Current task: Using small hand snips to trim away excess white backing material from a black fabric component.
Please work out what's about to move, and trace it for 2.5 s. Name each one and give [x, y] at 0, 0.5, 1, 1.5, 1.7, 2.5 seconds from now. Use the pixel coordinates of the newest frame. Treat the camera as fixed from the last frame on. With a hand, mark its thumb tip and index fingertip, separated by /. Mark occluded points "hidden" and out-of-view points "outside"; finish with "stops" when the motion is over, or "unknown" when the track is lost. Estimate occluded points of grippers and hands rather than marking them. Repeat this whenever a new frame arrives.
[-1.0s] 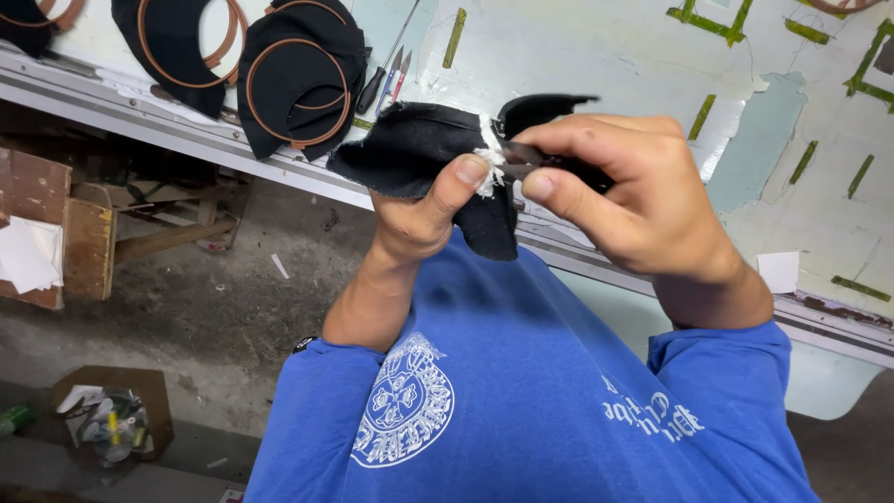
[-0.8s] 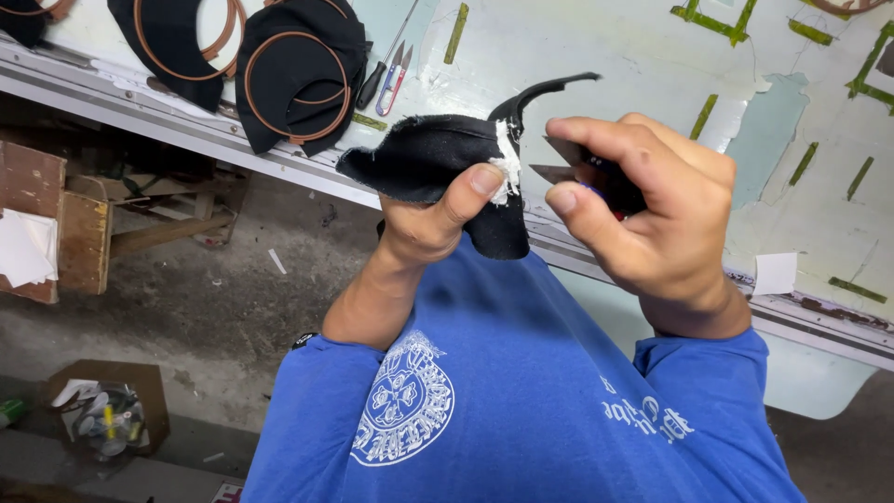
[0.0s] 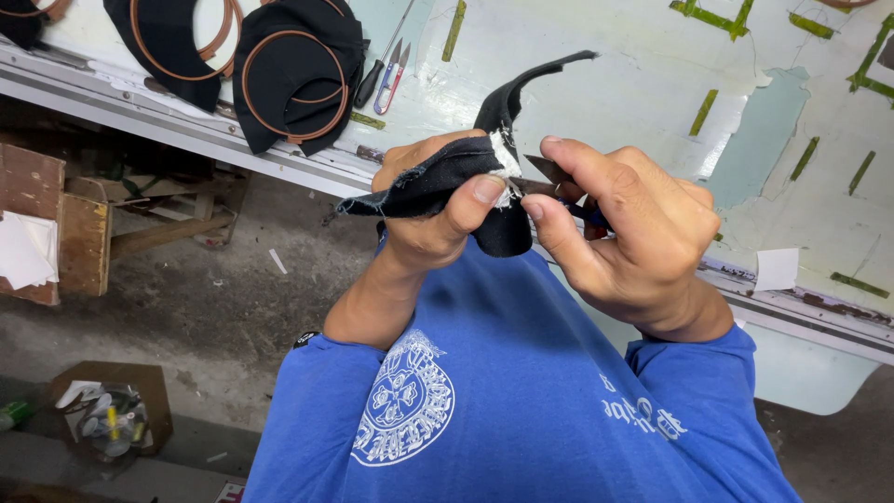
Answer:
black fabric piece with white backing: [464, 168] [463, 168] [451, 166] [449, 156] stops
small dark hand snips: [566, 189] [565, 189] [550, 184] [541, 179] [541, 176] [584, 153]
left hand: [491, 178]/[486, 147] [490, 176]/[482, 149] [479, 172]/[473, 152] [481, 165]/[479, 153] stops
right hand: [540, 182]/[554, 150] [543, 179]/[560, 152] [525, 172]/[545, 146] [522, 170]/[536, 146] [516, 175]/[529, 142] [550, 153]/[574, 108]

